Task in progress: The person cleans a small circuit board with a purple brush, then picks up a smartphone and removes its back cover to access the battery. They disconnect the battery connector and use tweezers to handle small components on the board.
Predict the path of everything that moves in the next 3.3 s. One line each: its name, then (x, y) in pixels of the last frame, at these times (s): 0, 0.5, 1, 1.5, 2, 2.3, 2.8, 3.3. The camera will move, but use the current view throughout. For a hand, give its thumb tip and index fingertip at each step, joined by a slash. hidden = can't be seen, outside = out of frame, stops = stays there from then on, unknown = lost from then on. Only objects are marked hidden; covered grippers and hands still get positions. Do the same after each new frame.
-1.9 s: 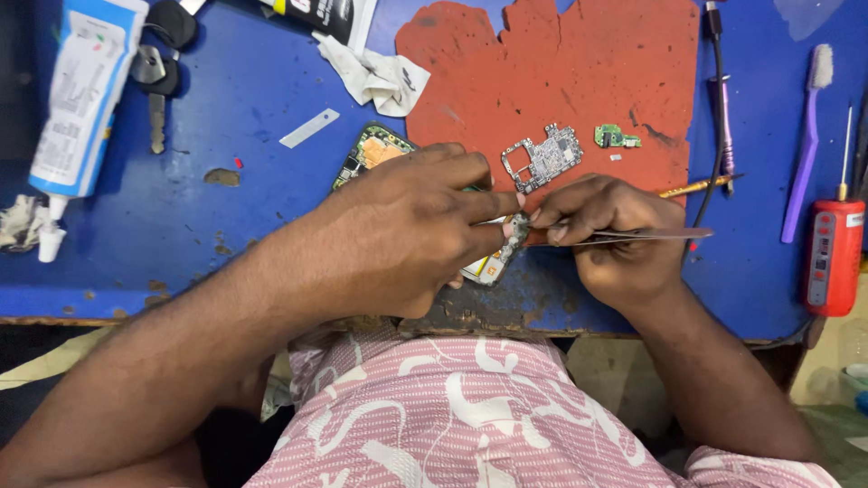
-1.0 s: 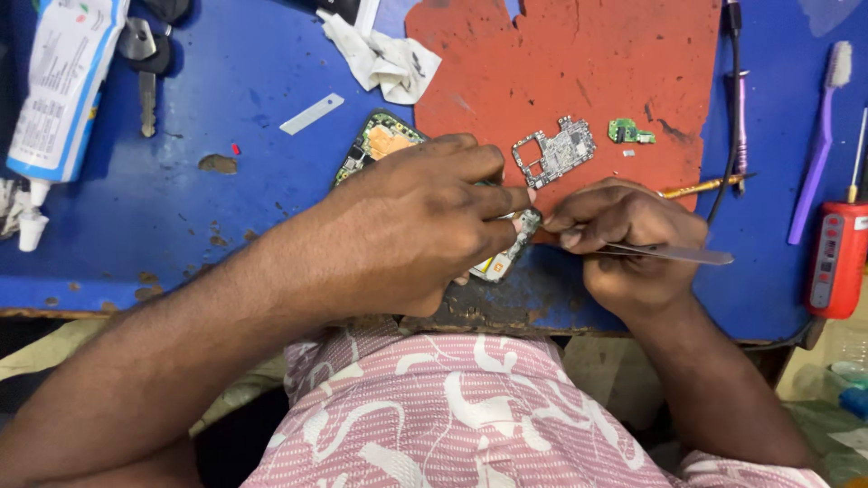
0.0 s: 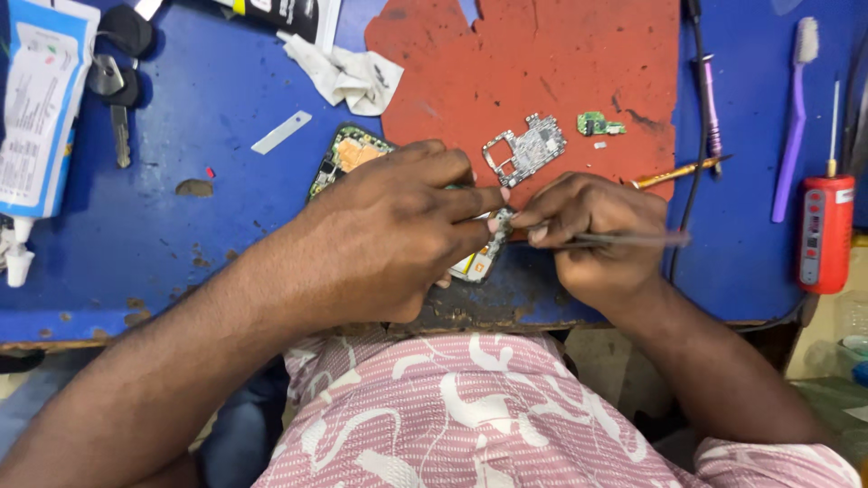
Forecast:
metal tweezers: (620, 240) (582, 223) (582, 233) (585, 254) (583, 252) (595, 235) (607, 230) (617, 225)
opened smartphone with exposed battery: (410, 205) (413, 206) (419, 216) (423, 220) (425, 219) (422, 218) (420, 211) (421, 209)
left hand: (438, 266)/(477, 238) (438, 284)/(502, 229) (442, 295)/(507, 236) (444, 295)/(508, 237) (444, 298)/(510, 237) (444, 295)/(509, 235) (444, 278)/(480, 241) (438, 267)/(489, 237)
right hand: (542, 213)/(554, 234) (553, 226)/(551, 231) (559, 237)/(549, 239) (561, 243)/(551, 246) (564, 251)/(552, 249) (562, 236)/(554, 240) (560, 229)/(556, 235) (579, 228)/(567, 230)

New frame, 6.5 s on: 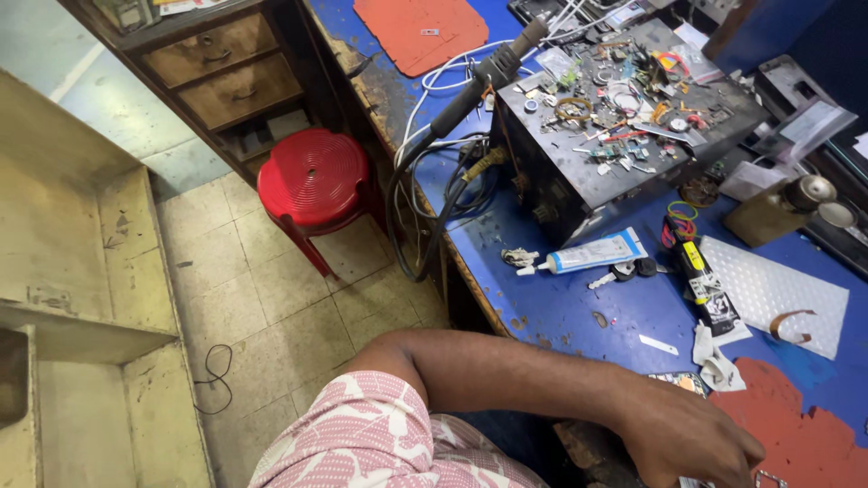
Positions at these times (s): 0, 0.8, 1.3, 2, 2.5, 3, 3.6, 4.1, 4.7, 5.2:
opened smartphone with exposed battery: (685, 431) (688, 431) (685, 427) (681, 428) (670, 432) (690, 448) (704, 444) (701, 440) stops
left hand: outside outside/(707, 485) (670, 484)/(706, 484) (664, 486)/(703, 487) (631, 475)/outside outside outside (687, 484)/outside (684, 485)/(715, 487) (685, 485)/outside

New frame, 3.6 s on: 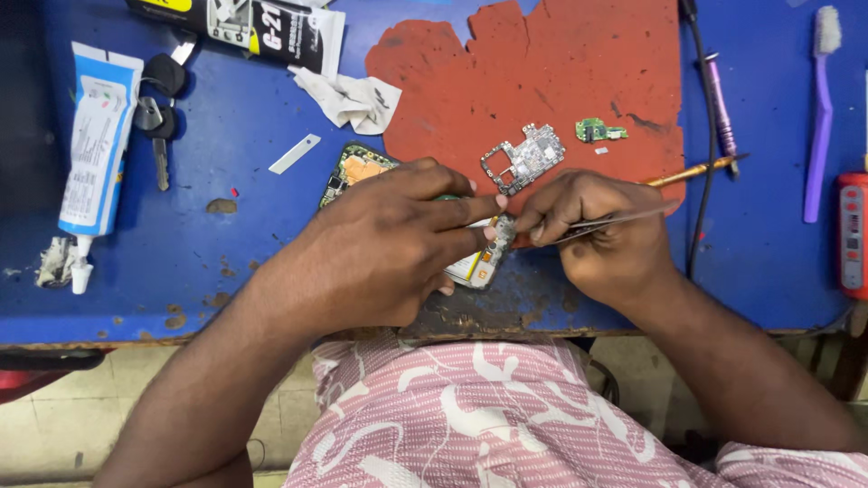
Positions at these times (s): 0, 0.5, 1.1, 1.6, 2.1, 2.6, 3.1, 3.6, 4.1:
metal tweezers: (605, 224) (601, 223) (602, 223) (608, 232) (599, 260) (596, 266) (597, 266) (593, 253) (595, 239)
left hand: (443, 286)/(478, 240) (435, 277)/(470, 243) (435, 279)/(457, 248) (436, 277)/(463, 244) (435, 280)/(467, 243) (430, 274)/(466, 242) (430, 277)/(468, 245) (429, 272)/(474, 240) (433, 280)/(468, 243)
right hand: (556, 226)/(552, 232) (566, 240)/(547, 237) (570, 243)/(549, 240) (572, 247)/(551, 241) (561, 249)/(548, 246) (544, 240)/(542, 246) (549, 251)/(539, 248) (546, 244)/(536, 247) (567, 249)/(546, 246)

